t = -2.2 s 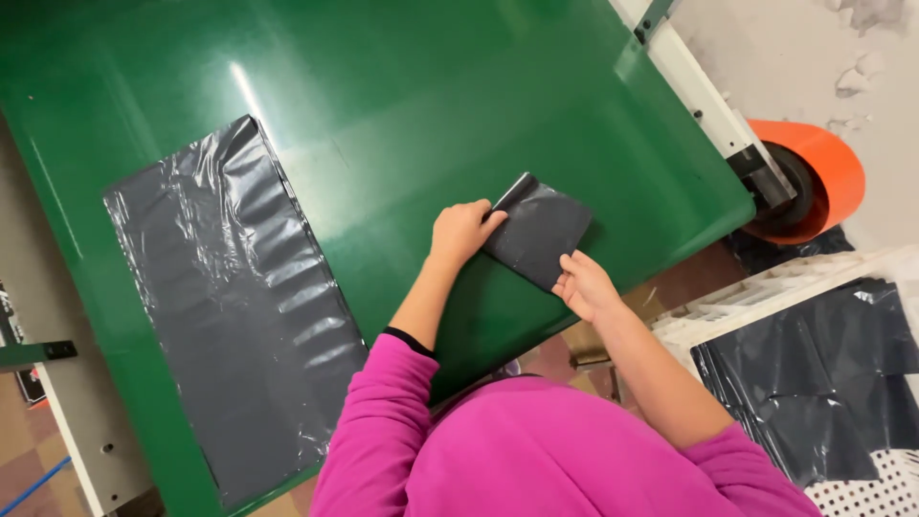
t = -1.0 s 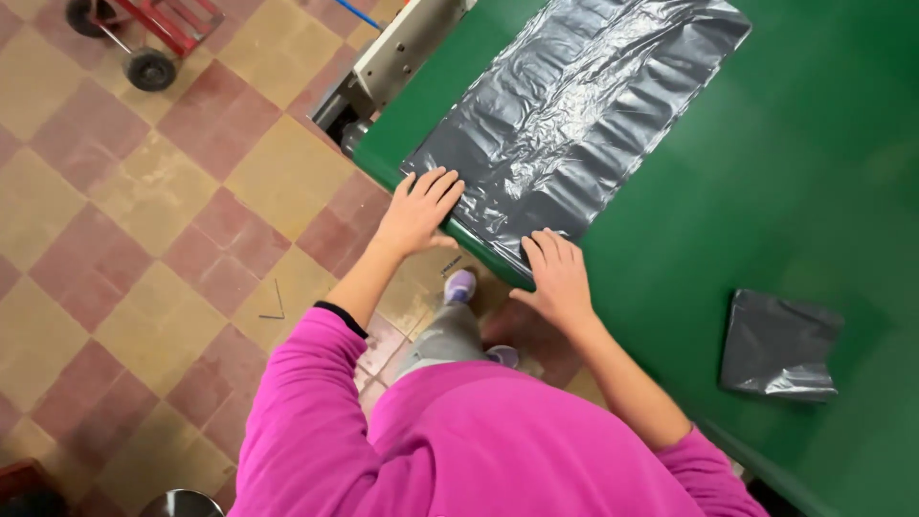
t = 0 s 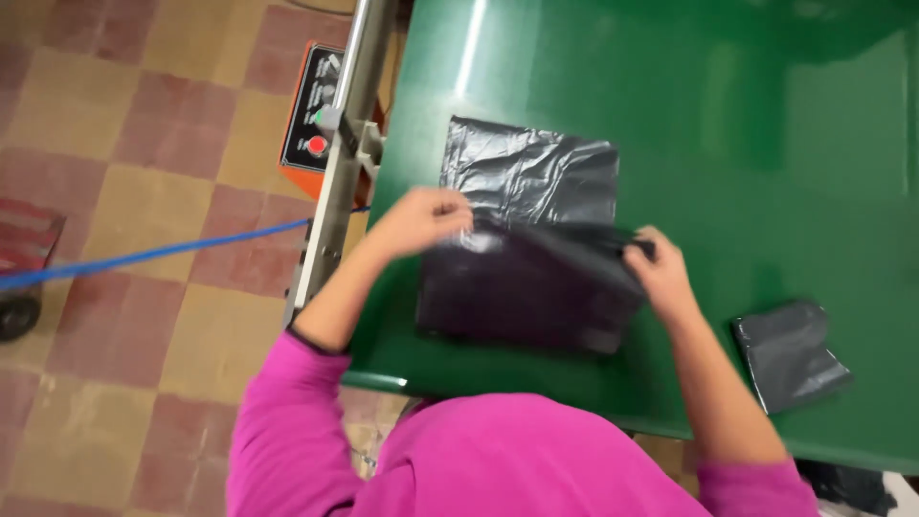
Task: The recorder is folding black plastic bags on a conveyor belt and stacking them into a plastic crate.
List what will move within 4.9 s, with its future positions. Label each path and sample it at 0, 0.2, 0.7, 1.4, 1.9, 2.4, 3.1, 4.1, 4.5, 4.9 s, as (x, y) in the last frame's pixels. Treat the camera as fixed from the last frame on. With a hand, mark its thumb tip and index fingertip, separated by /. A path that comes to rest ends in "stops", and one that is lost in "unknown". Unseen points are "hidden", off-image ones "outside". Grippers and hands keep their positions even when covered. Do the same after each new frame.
black plastic bag: (790, 356) (790, 356) (790, 356) (790, 356) (790, 356) (790, 356) (822, 389) outside hidden hidden
black plastic bag: (528, 251) (519, 223) (517, 227) (521, 223) (539, 247) (561, 263) (837, 391) outside outside outside
left hand: (468, 222)/(468, 221) (470, 136)/(464, 137) (480, 133)/(464, 126) (451, 185)/(440, 164) (477, 295)/(481, 288) (549, 229)/(528, 226) (861, 373)/(848, 344) outside outside (735, 489)/(771, 482)
right hand: (627, 251)/(632, 243) (615, 152)/(608, 155) (573, 165)/(582, 151) (578, 268)/(580, 260) (511, 302)/(505, 278) (577, 294)/(569, 288) (878, 417)/outside outside outside outside

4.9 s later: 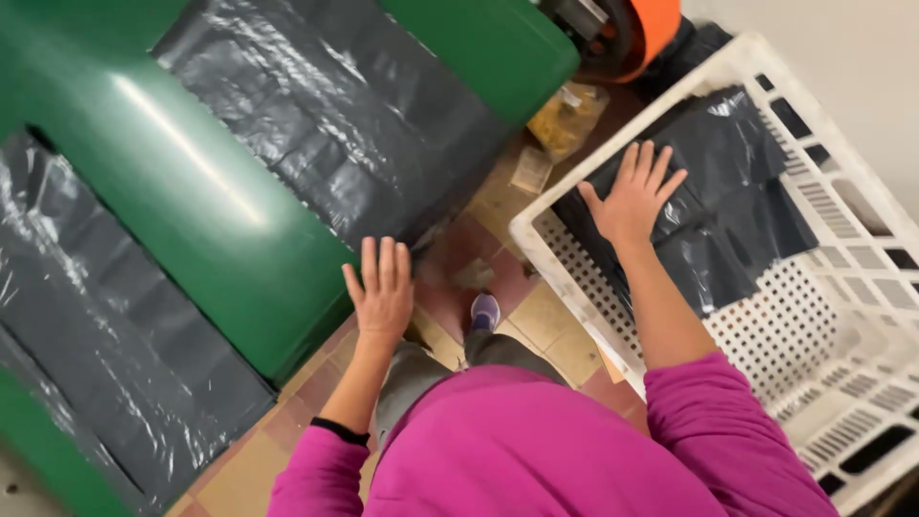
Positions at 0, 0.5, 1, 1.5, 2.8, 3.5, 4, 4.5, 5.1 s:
black plastic bag: (330, 108) (288, 151) (270, 176) (157, 176) (215, 149) (231, 179) (336, 183) (368, 196) (377, 210)
black plastic bag: (108, 330) (108, 330) (108, 330) (108, 330) (108, 330) (108, 330) (108, 330) (108, 330) (121, 396)
left hand: (405, 273)/(398, 243) (399, 289)/(409, 257) (374, 281)/(380, 256) (185, 250)/(178, 220) (169, 155)/(212, 147) (222, 263)/(201, 241) (258, 161)/(292, 207) (319, 208)/(310, 210) outside
right hand: (579, 182)/(638, 143) (504, 239)/(494, 242) (462, 247)/(447, 229) (376, 97)/(362, 82) (240, 64)/(230, 53) (305, 188)/(281, 171) (375, 236)/(377, 244) (330, 235)/(318, 211) (291, 407)/(237, 371)

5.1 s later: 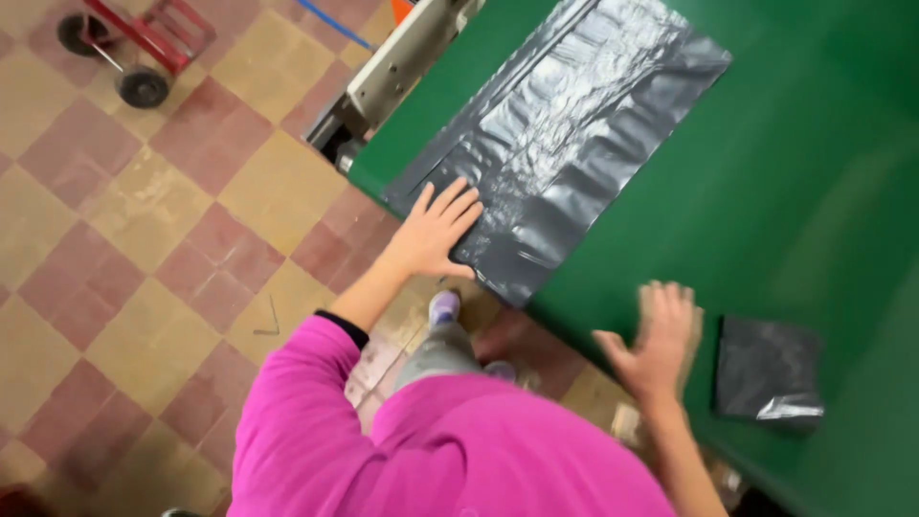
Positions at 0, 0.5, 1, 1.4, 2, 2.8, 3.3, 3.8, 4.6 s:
black plastic bag: (560, 141) (583, 131) (545, 99) (562, 126) (569, 103) (571, 119) (587, 125) (606, 178) (763, 341)
left hand: (476, 272)/(474, 206) (425, 205)/(441, 194) (465, 96)/(464, 100) outside/(565, 7) (492, 57)/(491, 48) (523, 9)/(558, 43) (531, 79)/(546, 42) (593, 151)/(585, 160) (786, 295)/(782, 283)
right hand: (600, 332)/(649, 286) (524, 293)/(524, 269) (578, 210)/(579, 197) (650, 69)/(659, 61) (650, 49)/(660, 39) (641, 85)/(648, 72) (602, 161)/(603, 150) (564, 195)/(566, 180) (767, 422)/(768, 439)

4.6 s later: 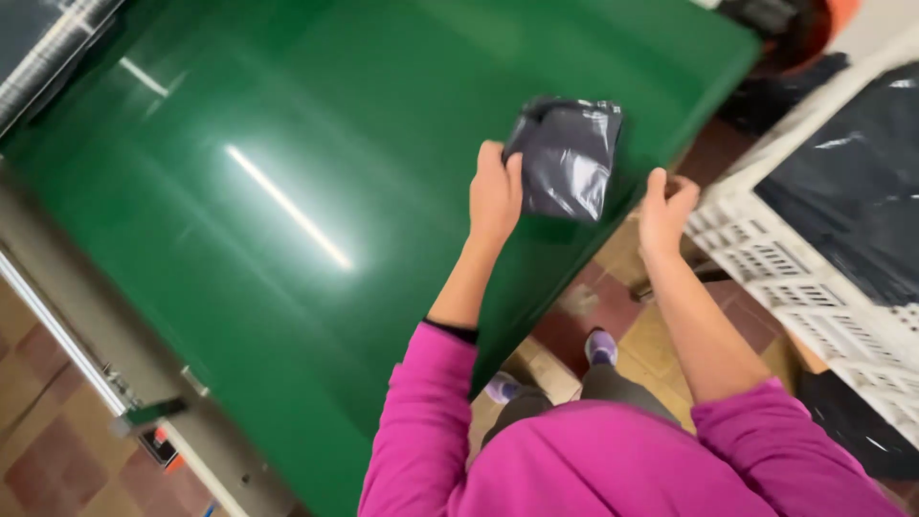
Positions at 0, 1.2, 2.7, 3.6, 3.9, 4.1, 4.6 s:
black plastic bag: (566, 158) outside outside hidden hidden hidden hidden
black plastic bag: hidden (706, 70) (706, 70) (651, 178) (622, 211) (609, 235) (527, 197)
left hand: (516, 155)/(505, 153) outside outside (655, 319)/(669, 290) (663, 317)/(670, 307) (659, 367)/(669, 339) (420, 178)/(404, 176)
right hand: (651, 171)/(669, 167) outside outside (682, 285)/(674, 274) (702, 299)/(692, 267) (753, 283)/(753, 253) (571, 127)/(571, 108)

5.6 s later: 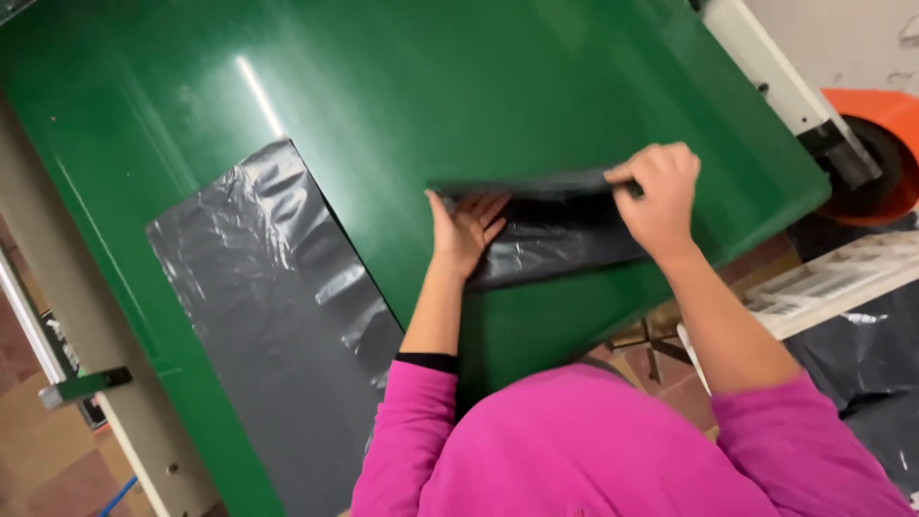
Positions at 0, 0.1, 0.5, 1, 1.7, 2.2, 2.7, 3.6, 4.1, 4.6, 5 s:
black plastic bag: (546, 230) (548, 227) (560, 235) (567, 264) (607, 263) stops
black plastic bag: (280, 330) (280, 330) (280, 330) (280, 330) (343, 289) (362, 325) (380, 304) (370, 316) (393, 325) (417, 305) (451, 315)
left hand: (431, 187)/(483, 182) (419, 196)/(478, 192) (501, 293)/(486, 253) (541, 255)/(542, 278) (492, 422)/(438, 399) outside/(385, 509) (239, 303)/(240, 299) (197, 349)/(260, 317) (345, 424)/(340, 414) (355, 303)/(352, 299) (422, 324)/(399, 316)
right hand: (619, 186)/(614, 181) (633, 236)/(626, 230) (635, 278)/(626, 260) (576, 320)/(574, 309) (530, 416)/(498, 398) (497, 439)/(478, 437) (390, 234)/(389, 226) (396, 328)/(384, 327) (362, 432)/(336, 412) (434, 332)/(427, 333) (467, 345)/(483, 330)

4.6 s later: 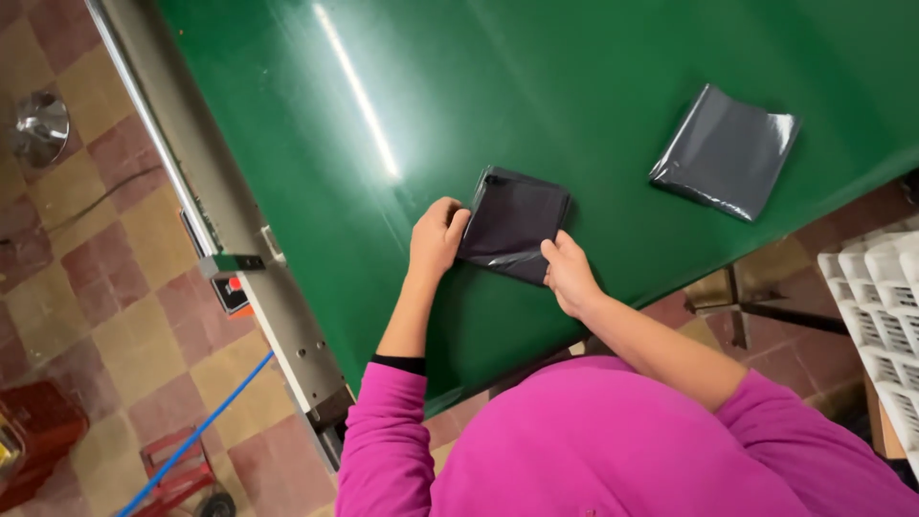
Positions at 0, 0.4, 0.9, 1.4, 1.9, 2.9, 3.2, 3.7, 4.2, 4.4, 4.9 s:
black plastic bag: (725, 152) (725, 152) (754, 161) (910, 203) outside hidden hidden hidden hidden hidden hidden
black plastic bag: (514, 225) (559, 228) (742, 155) (864, 194) outside outside outside outside hidden hidden hidden
black plastic bag: hidden hidden hidden hidden hidden (824, 119) (824, 119) (768, 143) (697, 142) (681, 130) (682, 126)
left hand: (465, 210)/(459, 209) (544, 216)/(519, 209) (763, 134)/(714, 130) outside outside (804, 313)/(801, 269) (752, 280)/(775, 251) (741, 297)/(761, 274) (614, 130)/(614, 136) (590, 98)/(574, 116) (582, 98)/(567, 108)
right hand: (543, 240)/(536, 241) (583, 247)/(599, 233) (805, 159)/(867, 120) outside outside outside outside (844, 306)/(878, 233) (791, 74)/(797, 51) (724, 35)/(727, 21) (705, 30)/outside

